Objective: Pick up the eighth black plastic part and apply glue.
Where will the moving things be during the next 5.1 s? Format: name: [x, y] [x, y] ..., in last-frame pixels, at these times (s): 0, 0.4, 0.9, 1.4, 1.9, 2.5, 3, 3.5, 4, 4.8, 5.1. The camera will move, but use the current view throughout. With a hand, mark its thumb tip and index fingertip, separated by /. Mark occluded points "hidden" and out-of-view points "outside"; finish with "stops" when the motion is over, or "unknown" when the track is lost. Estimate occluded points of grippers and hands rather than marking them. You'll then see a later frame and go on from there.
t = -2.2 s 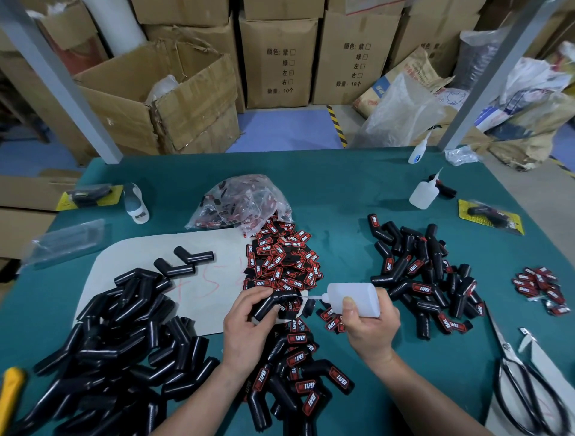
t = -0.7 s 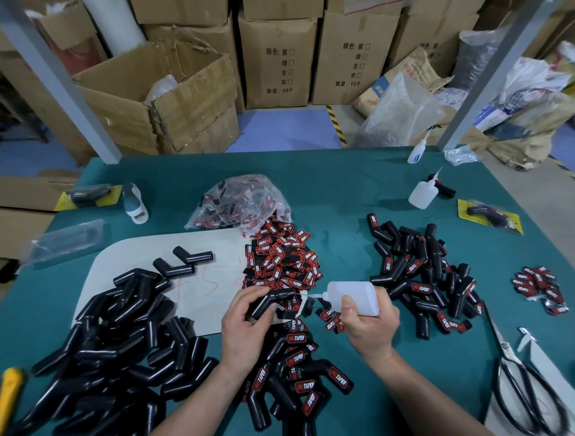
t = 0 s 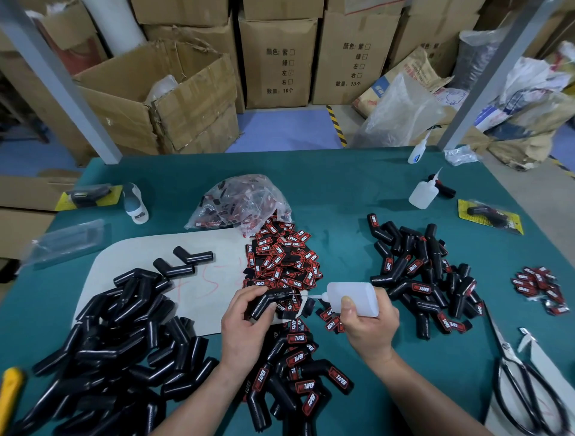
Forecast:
right hand: [352, 291]/[355, 298] [350, 292]/[354, 300] [349, 292]/[354, 300] [348, 294]/[352, 302] [350, 293]/[355, 301] [347, 296]/[352, 302] [347, 298]/[352, 302] [345, 297]/[351, 302] [347, 298]/[352, 303] [346, 297]/[351, 302] [342, 298]/[350, 303]

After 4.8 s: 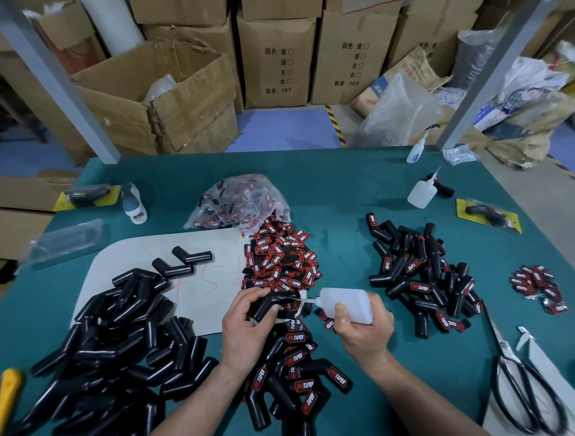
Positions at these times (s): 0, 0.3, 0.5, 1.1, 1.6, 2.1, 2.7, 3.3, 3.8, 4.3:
right hand: [344, 296]/[350, 301] [341, 297]/[349, 302] [342, 297]/[349, 302] [345, 296]/[351, 300] [355, 291]/[359, 295] [350, 291]/[358, 297] [348, 291]/[357, 296] [347, 291]/[355, 299] [348, 294]/[353, 298] [354, 294]/[356, 298]

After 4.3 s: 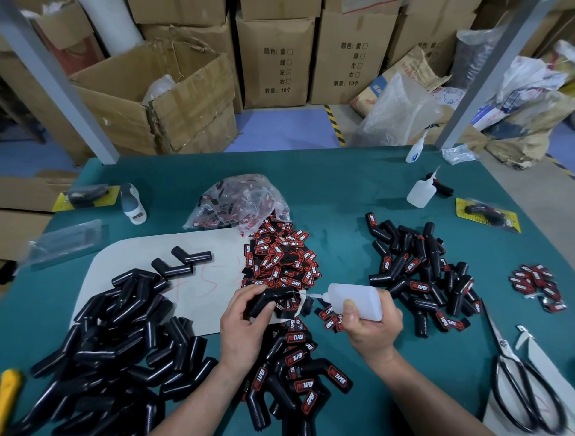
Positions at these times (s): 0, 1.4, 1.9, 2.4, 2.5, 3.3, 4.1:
white squeeze glue bottle: [352, 300] [351, 305] [349, 306] [346, 307] [346, 307] [337, 277] [339, 276]
right hand: [353, 294]/[355, 298] [350, 295]/[358, 297] [348, 297]/[357, 297] [345, 298]/[353, 298] [345, 297]/[353, 299] [331, 285]/[337, 278] [330, 284]/[339, 278]

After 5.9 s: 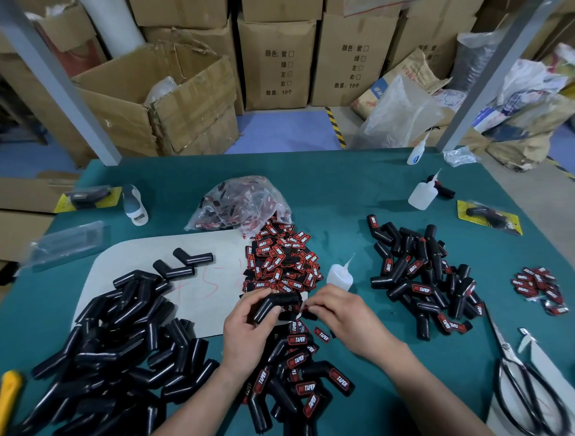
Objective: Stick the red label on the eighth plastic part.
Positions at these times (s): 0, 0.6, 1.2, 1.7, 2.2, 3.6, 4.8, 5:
black angled plastic part: [273, 301] [273, 302] [274, 304] [274, 304] [263, 288] [274, 276] stops
small red label: [304, 307] [291, 303] [289, 306] [289, 306] [276, 286] [288, 274] stops
left hand: [277, 308]/[272, 289] [279, 309]/[275, 289] [284, 311]/[280, 287] [284, 311]/[281, 288] [270, 291]/[264, 274] [281, 282]/[274, 263] [276, 279]/[268, 265] [276, 279]/[269, 264]
right hand: [312, 306]/[307, 303] [296, 300]/[294, 301] [293, 303]/[292, 304] [291, 302]/[290, 305] [301, 273]/[297, 267] [286, 277]/[284, 277] [287, 276]/[284, 284] [287, 277]/[282, 279]

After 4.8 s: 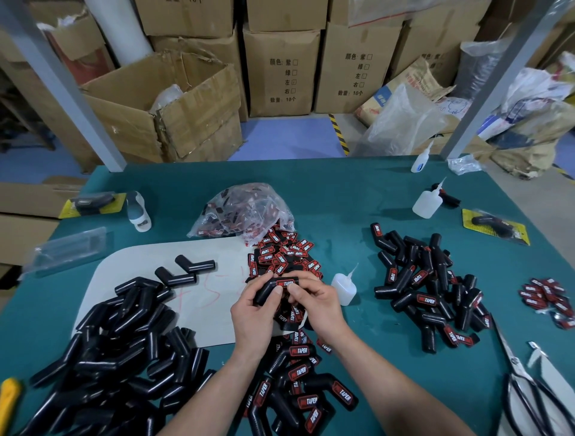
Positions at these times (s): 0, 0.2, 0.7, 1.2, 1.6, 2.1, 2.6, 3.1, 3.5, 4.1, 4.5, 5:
black angled plastic part: [272, 284] [272, 284] [272, 284] [272, 285] [278, 287] [275, 290] [279, 290] [275, 291] [273, 290] [272, 291] [272, 291] [279, 293]
small red label: [286, 283] [285, 283] [286, 284] [286, 284] [293, 288] [291, 293] [295, 291] [291, 292] [289, 292] [285, 293] [285, 293] [294, 289]
left hand: [278, 287]/[271, 273] [278, 287]/[271, 273] [278, 288]/[270, 273] [271, 292]/[273, 275] [276, 291]/[280, 278] [278, 289]/[279, 282] [281, 293]/[282, 282] [280, 292]/[278, 285] [278, 291]/[277, 285] [278, 290]/[276, 284] [278, 290]/[276, 284] [288, 292]/[290, 286]
right hand: [289, 285]/[287, 294] [289, 285]/[284, 288] [289, 285]/[283, 284] [287, 287]/[282, 287] [286, 290]/[284, 287] [282, 290]/[281, 286] [288, 289]/[284, 285] [289, 289]/[287, 306] [288, 289]/[286, 306] [292, 286]/[285, 305] [292, 286]/[286, 306] [298, 282]/[288, 294]

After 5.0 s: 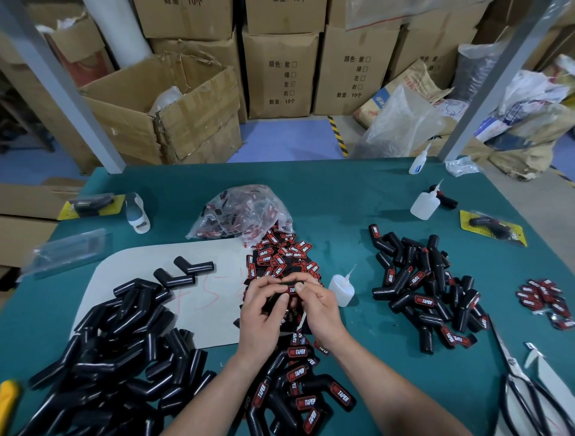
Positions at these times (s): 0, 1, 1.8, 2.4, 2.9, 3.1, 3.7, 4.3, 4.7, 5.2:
right hand: [296, 284]/[286, 295] [293, 287]/[294, 304] [285, 290]/[284, 295] [294, 284]/[293, 304] [293, 283]/[291, 303] [295, 284]/[292, 303] [296, 283]/[291, 301] [295, 283]/[297, 307] [290, 288]/[293, 301] [288, 290]/[287, 295]

